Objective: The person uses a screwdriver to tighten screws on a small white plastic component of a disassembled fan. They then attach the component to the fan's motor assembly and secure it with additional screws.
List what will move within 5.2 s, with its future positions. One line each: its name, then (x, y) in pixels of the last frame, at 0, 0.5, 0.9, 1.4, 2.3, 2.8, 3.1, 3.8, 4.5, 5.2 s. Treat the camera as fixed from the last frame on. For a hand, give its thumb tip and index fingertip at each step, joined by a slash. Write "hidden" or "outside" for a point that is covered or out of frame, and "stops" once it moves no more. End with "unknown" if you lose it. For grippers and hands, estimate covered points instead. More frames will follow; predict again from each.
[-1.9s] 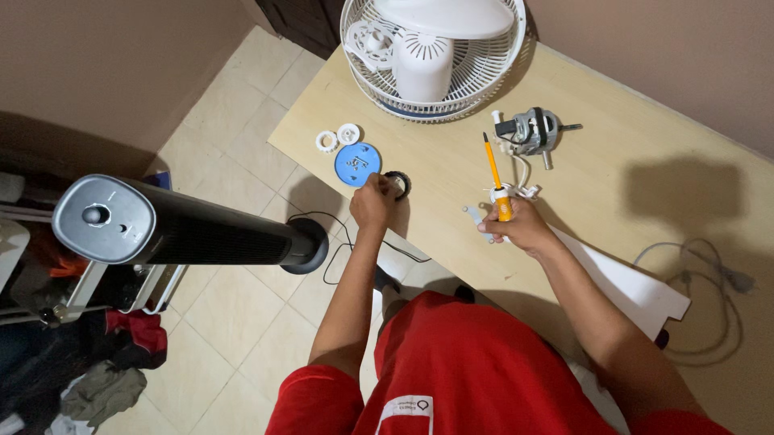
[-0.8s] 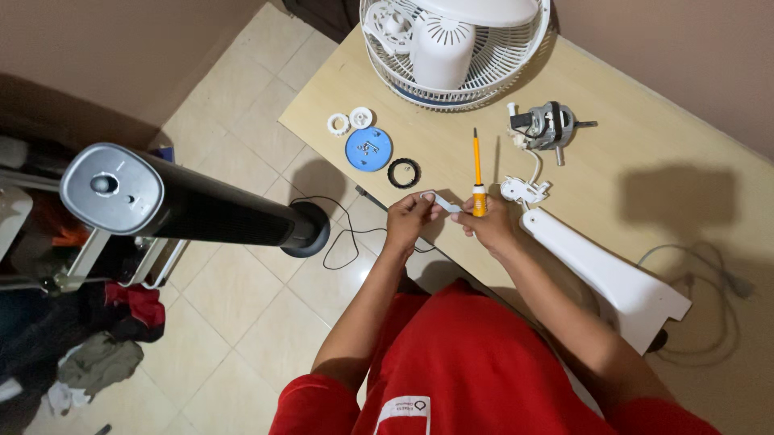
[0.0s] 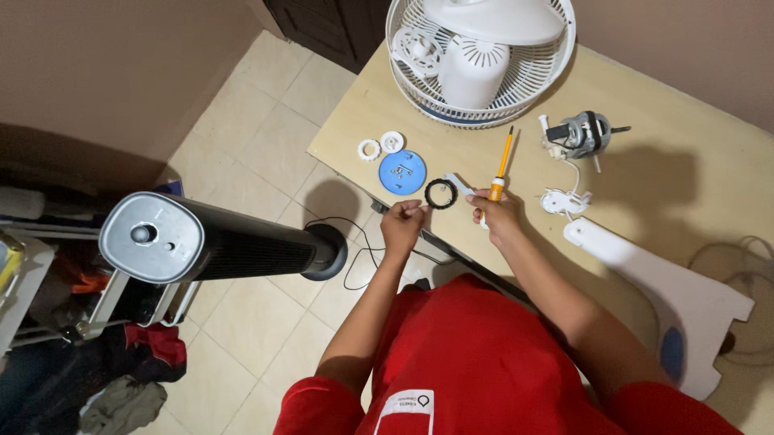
yellow screwdriver: (499, 178) (496, 175) (486, 177) (502, 184) (713, 284) outside outside (686, 275) (648, 265) (650, 164)
flat grey link arm: (460, 185) (453, 180) (451, 187) (450, 185) (450, 185) (450, 185) (450, 185) (447, 181) (469, 173) (589, 189)
small white plastic fan neck joint: (564, 202) (564, 202) (564, 202) (564, 202) (564, 202) (576, 191) (571, 191) (557, 194) stops
white fan stand with blue panel: (671, 290) (671, 290) (671, 290) (671, 290) (671, 290) (673, 278) (671, 277) (659, 269) stops
left hand: (421, 209)/(419, 204) (436, 207)/(429, 198) (435, 208)/(430, 199) (432, 208)/(427, 203) (532, 231)/(523, 208) (574, 204)/(585, 178) (573, 201)/(581, 179) (433, 167)/(437, 164) (448, 167)/(450, 159) (562, 196)/(564, 188)
right hand: (470, 199)/(476, 194) (461, 197)/(469, 194) (456, 204)/(464, 203) (473, 204)/(476, 205) (666, 283)/(659, 284) (723, 313)/(720, 314) (722, 307)/(721, 307) (644, 275)/(643, 272) (609, 271)/(610, 265) (608, 184)/(612, 181)

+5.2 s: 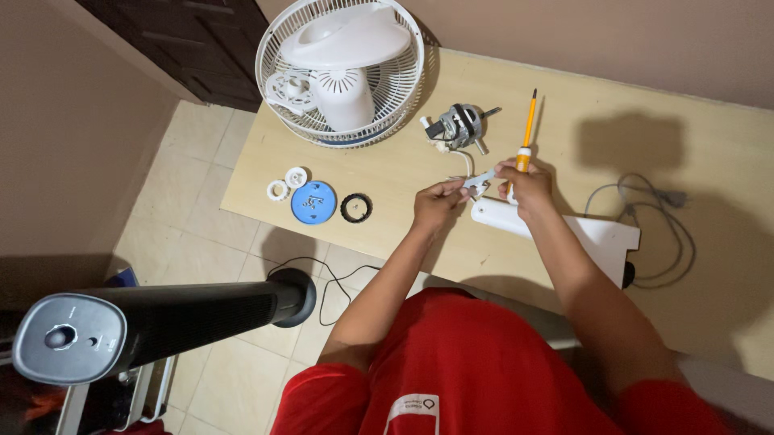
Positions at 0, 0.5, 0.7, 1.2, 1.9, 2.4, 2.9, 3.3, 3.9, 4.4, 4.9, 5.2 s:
yellow screwdriver: (526, 143) (526, 131) (527, 130) (531, 129) (537, 146) (538, 161) (540, 160) (532, 154) (530, 159) (529, 151) (506, 148) (479, 146)
flat grey link arm: (479, 180) (486, 170) (487, 168) (490, 165) (491, 171) (491, 180) (492, 181) (490, 178) (488, 183) (485, 178) (474, 175) (457, 180)
small white plastic fan neck joint: (475, 190) (476, 190) (476, 190) (472, 188) (471, 187) (471, 188) (470, 187) (465, 188) (461, 188) stops
left hand: (462, 192)/(463, 183) (467, 190)/(473, 179) (468, 189)/(474, 179) (472, 187)/(472, 180) (468, 199)/(467, 178) (478, 196)/(474, 177) (472, 193)/(468, 187) (470, 194)/(464, 189) (468, 194)/(464, 183) (467, 193)/(460, 183) (466, 187)/(460, 178) (467, 184)/(462, 179)
right hand: (497, 170)/(501, 167) (503, 157)/(505, 154) (503, 155)/(504, 152) (507, 155)/(507, 150) (511, 167)/(513, 164) (511, 177)/(515, 178) (512, 179)/(513, 182) (510, 178)/(512, 179) (508, 182)/(509, 183) (506, 174)/(508, 176) (482, 180)/(489, 176) (461, 177)/(465, 174)

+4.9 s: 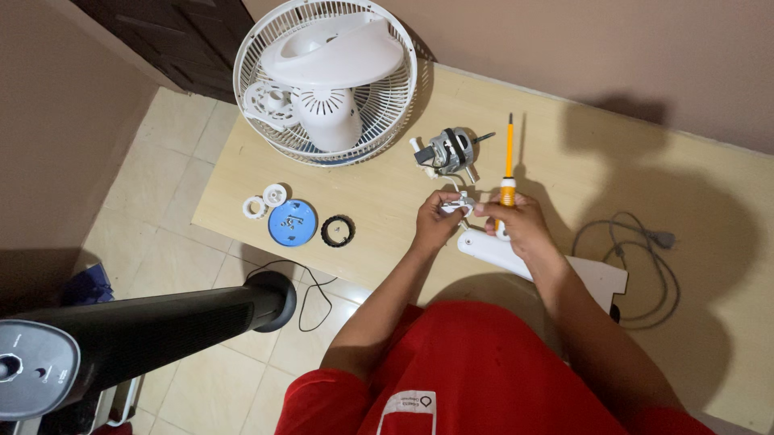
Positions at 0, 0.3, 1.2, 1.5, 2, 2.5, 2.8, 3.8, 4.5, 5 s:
yellow screwdriver: (508, 176) (480, 173) (491, 181) (491, 181) (492, 179) (492, 177) (496, 176) stops
flat grey link arm: (474, 204) (456, 206) (457, 194) (452, 189) (442, 191) (444, 190) (449, 191) (455, 191) (453, 190) (454, 184)
small white plastic fan neck joint: (456, 205) (456, 209) (467, 208) (465, 210) (463, 209) (463, 210) (471, 206) (477, 205) (475, 202) (471, 202)
left hand: (463, 209)/(458, 199) (466, 207)/(460, 201) (471, 196)/(462, 196) (464, 188)/(461, 197) (457, 189)/(463, 194) (459, 188)/(466, 193) (469, 187)/(472, 188) (475, 186)/(478, 186) (464, 181)/(473, 183) (456, 186)/(458, 186)
right hand: (482, 208)/(489, 203) (460, 204)/(465, 200) (472, 206)/(476, 201) (474, 205)/(477, 198) (470, 206)/(476, 197) (470, 202)/(476, 195) (477, 199)/(481, 193) (483, 195)/(487, 189) stops

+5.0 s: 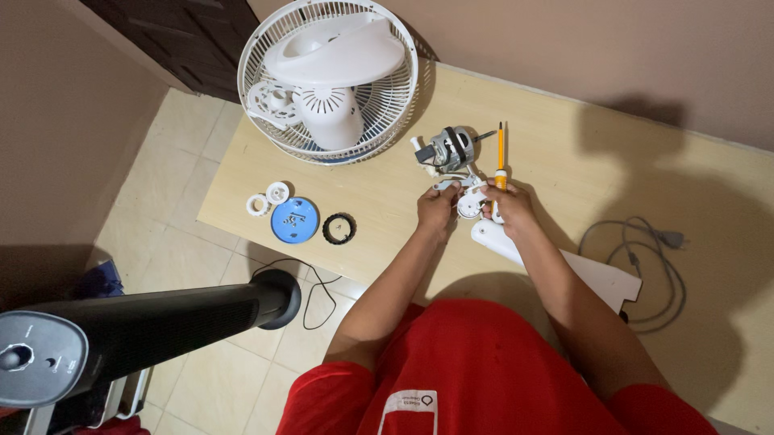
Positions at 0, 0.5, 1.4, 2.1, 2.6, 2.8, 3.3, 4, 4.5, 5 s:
left hand: (456, 184)/(457, 184) (452, 185)/(445, 191) (456, 182)/(458, 181) (454, 181)/(453, 183) (455, 190)/(456, 190) (451, 187)/(456, 183) (452, 189)/(454, 186) (455, 190)/(458, 186) (442, 187)/(440, 186) (438, 181)/(436, 186)

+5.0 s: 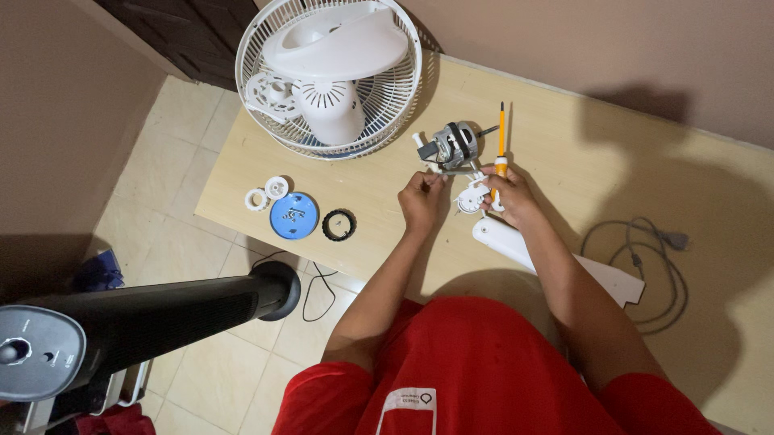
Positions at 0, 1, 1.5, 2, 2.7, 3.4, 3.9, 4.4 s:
left hand: (440, 177)/(438, 181) (442, 177)/(439, 169) (443, 180)/(442, 175) (451, 185)/(450, 185) (446, 179)/(439, 163) (450, 188)/(453, 177) (447, 187)/(451, 178) (434, 181)/(433, 179)

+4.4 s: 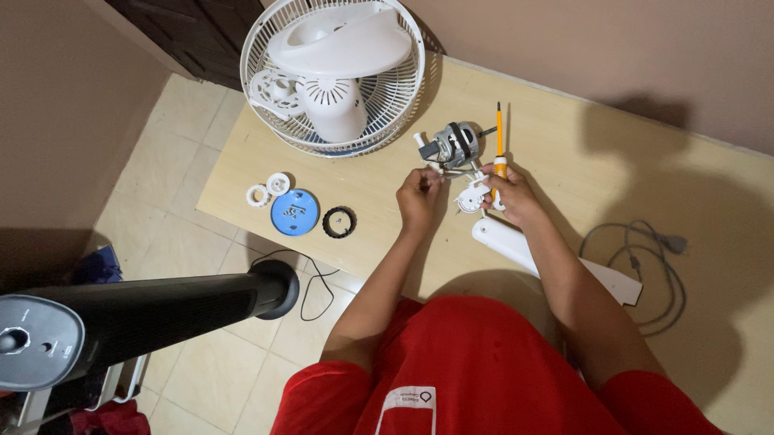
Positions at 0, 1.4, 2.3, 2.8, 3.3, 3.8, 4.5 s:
yellow screwdriver: (499, 156) (501, 155) (502, 157) (508, 159) (534, 154) (534, 157) (516, 169)
flat grey link arm: (453, 174) (454, 173) (467, 173) (488, 185) (485, 178) (489, 169) (467, 186)
left hand: (436, 178)/(434, 177) (442, 176)/(438, 170) (443, 181)/(440, 184) (455, 200)/(452, 189) (459, 199)/(454, 192) (461, 202)/(466, 193) (443, 180)/(443, 174)
right hand: (486, 180)/(483, 172) (486, 179)/(482, 170) (486, 179)/(486, 172) (493, 181)/(493, 174) (500, 186)/(506, 177) (489, 191)/(493, 181) (503, 187)/(491, 193)

